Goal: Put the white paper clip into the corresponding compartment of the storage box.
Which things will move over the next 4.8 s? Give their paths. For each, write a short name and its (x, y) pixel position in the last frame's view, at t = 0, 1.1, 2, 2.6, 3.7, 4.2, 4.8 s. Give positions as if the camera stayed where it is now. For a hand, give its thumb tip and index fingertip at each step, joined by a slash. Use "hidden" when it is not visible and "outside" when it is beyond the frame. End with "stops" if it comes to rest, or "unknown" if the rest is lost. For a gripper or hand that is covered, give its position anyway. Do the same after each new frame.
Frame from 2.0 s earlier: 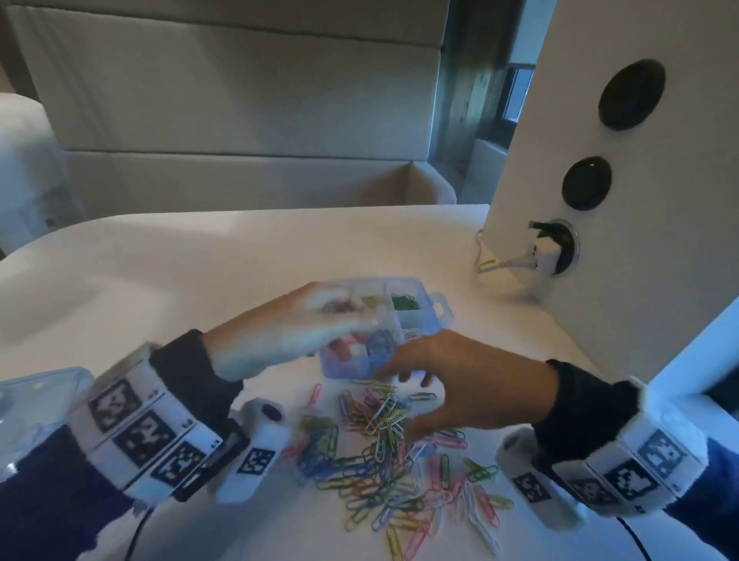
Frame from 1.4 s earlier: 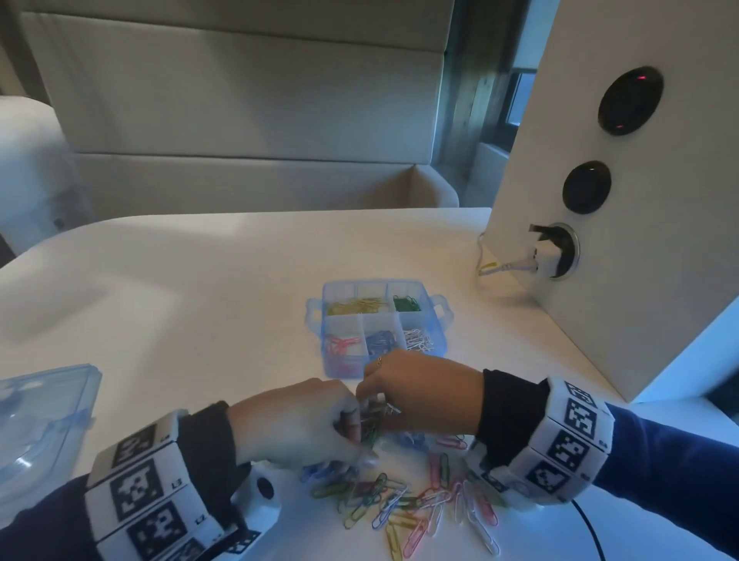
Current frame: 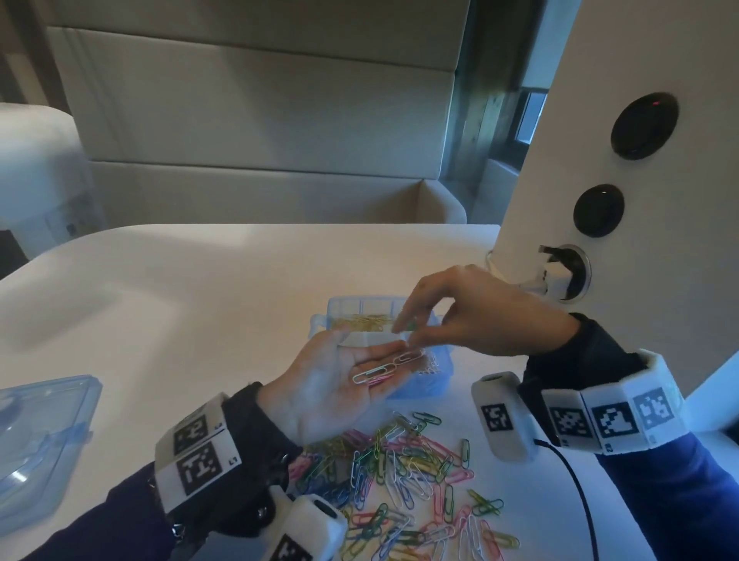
white paper clip: (373, 374) (372, 362) (457, 314) hidden hidden hidden hidden
pink paper clip: (381, 378) hidden (386, 362) (357, 337) hidden hidden hidden
left hand: (353, 316)/(412, 353) (351, 305)/(416, 333) (364, 308)/(408, 336) (332, 285)/(379, 305) (340, 213)/(345, 224) unknown
right hand: (405, 339)/(394, 330) (371, 337)/(371, 339) (423, 316)/(421, 316) (371, 323)/(372, 323) (405, 341)/(396, 342) (405, 500)/(393, 393) (373, 493)/(371, 446)

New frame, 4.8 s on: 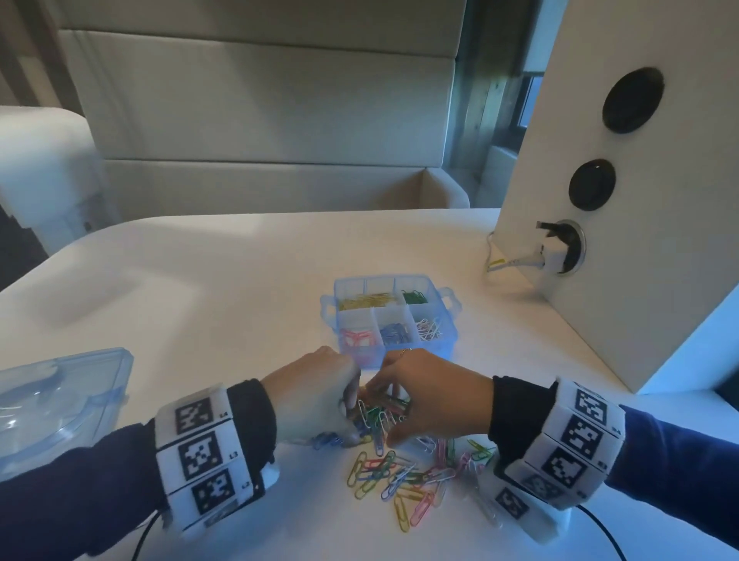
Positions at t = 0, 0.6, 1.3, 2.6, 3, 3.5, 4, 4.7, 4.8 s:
small bunch of pink and yellow paper clips: hidden hidden (370, 340) (367, 313) (372, 316) (381, 309) (378, 306) (376, 299) (371, 296)
white paper clip: hidden hidden hidden (390, 311) (393, 310) (399, 317) (394, 312) (368, 310) (360, 306)
left hand: (362, 418)/(348, 404) (353, 384)/(350, 379) (369, 303)/(411, 323) (357, 274)/(406, 296) (402, 301)/(420, 299) (398, 316)/(420, 304) (395, 317)/(413, 298) (378, 302)/(393, 301) (371, 293)/(384, 300)
right hand: (382, 444)/(379, 406) (386, 392)/(390, 391) (384, 305)/(371, 302) (389, 311)/(382, 300) (396, 302)/(402, 306) (406, 303)/(407, 304) (398, 305)/(408, 306) (385, 289)/(390, 293) (382, 285)/(388, 290)

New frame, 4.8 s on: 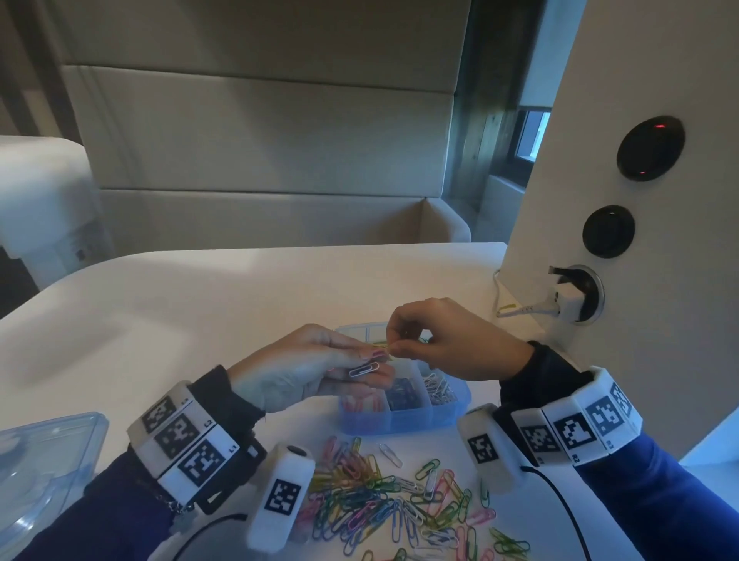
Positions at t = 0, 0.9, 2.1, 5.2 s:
small bunch of pink and yellow paper clips: (376, 357) hidden (341, 347) hidden
white paper clip: (364, 369) hidden (447, 347) hidden
left hand: (376, 354)/(391, 361) (371, 335)/(377, 366) (327, 317)/(374, 324) (280, 477)/(286, 450)
right hand: (388, 344)/(394, 349) (378, 342)/(377, 341) (432, 373)/(424, 371) (399, 531)/(377, 471)

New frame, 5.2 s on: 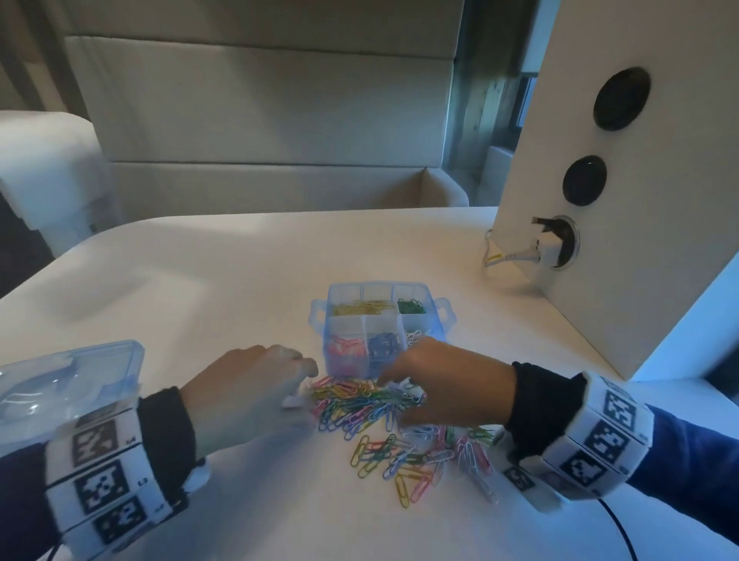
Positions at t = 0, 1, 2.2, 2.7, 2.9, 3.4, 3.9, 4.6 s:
handful of mixed-color paper clips: hidden (374, 383) (374, 314) (365, 305) (348, 293) (372, 304) (373, 306) (372, 310)
left hand: (291, 403)/(296, 383) (333, 372)/(341, 372) (387, 291)/(415, 299) (367, 283)/(399, 291) (349, 273)/(375, 273) (377, 277)/(405, 289) (370, 283)/(403, 294) (367, 282)/(405, 294)
right hand: (390, 419)/(373, 380) (368, 396)/(357, 385) (394, 294)/(383, 285) (397, 278)/(399, 275) (389, 279)/(386, 277) (382, 284)/(383, 277) (395, 288)/(390, 281) (401, 266)/(404, 268)

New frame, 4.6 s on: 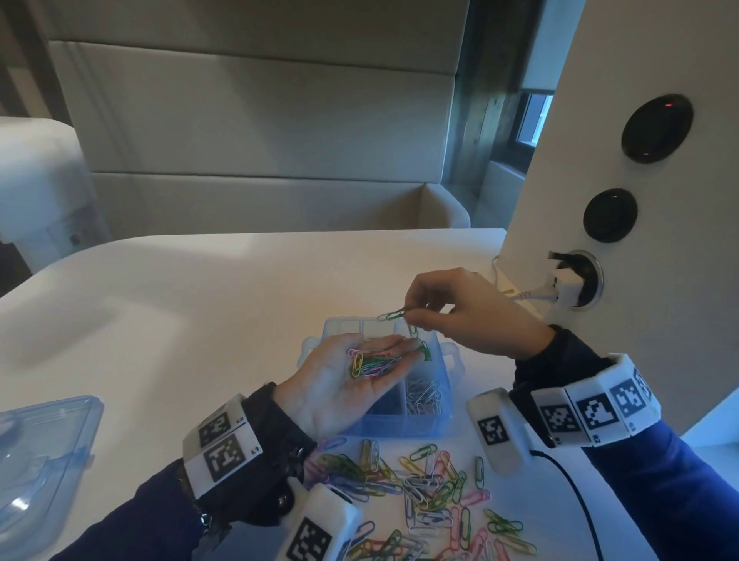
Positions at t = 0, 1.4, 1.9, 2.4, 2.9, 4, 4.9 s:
green paper clip: hidden hidden hidden hidden (384, 337) (396, 316) hidden
pink paper clip: hidden hidden hidden hidden hidden (378, 360) (379, 345)
right hand: (406, 314)/(410, 317) (377, 348)/(373, 345) (386, 336)/(387, 337) (397, 340)/(398, 339) (395, 329)/(400, 332) (406, 311)/(409, 318) (387, 340)/(394, 342)

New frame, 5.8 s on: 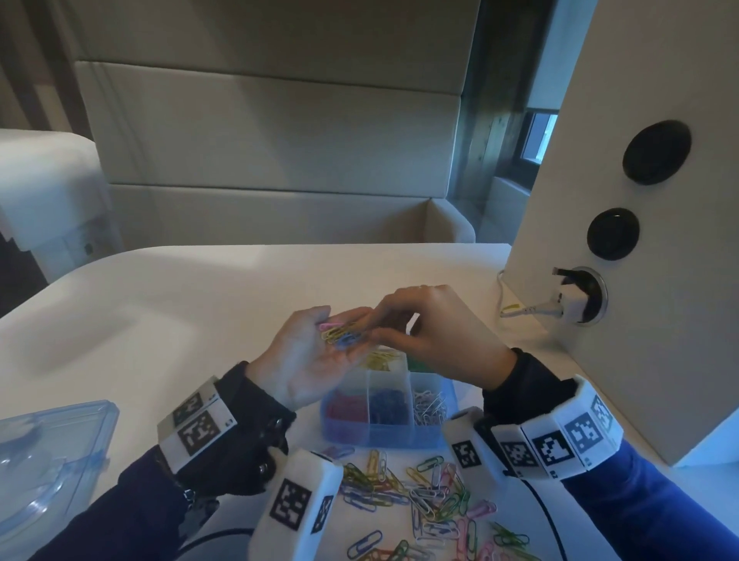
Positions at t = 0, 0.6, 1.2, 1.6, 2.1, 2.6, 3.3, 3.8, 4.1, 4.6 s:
handful of mixed-color paper clips: (339, 334) (350, 350) (355, 354) (343, 351) (335, 340) (317, 324) (347, 342) (347, 341) (343, 338) (337, 333)
left hand: (333, 306)/(375, 314) (347, 324)/(387, 337) (358, 326)/(401, 341) (345, 326)/(383, 337) (334, 314)/(372, 321) (316, 299)/(357, 301) (334, 302)/(391, 321) (341, 305)/(389, 318) (356, 315)/(394, 329) (332, 307)/(365, 312)
right hand: (369, 333)/(364, 329) (381, 335)/(387, 336) (386, 357)/(380, 352) (392, 355)/(392, 356) (420, 418)/(427, 403) (423, 356)/(431, 363) (356, 345)/(360, 341) (353, 339)/(355, 337) (359, 319)/(361, 323) (381, 300)/(376, 303)

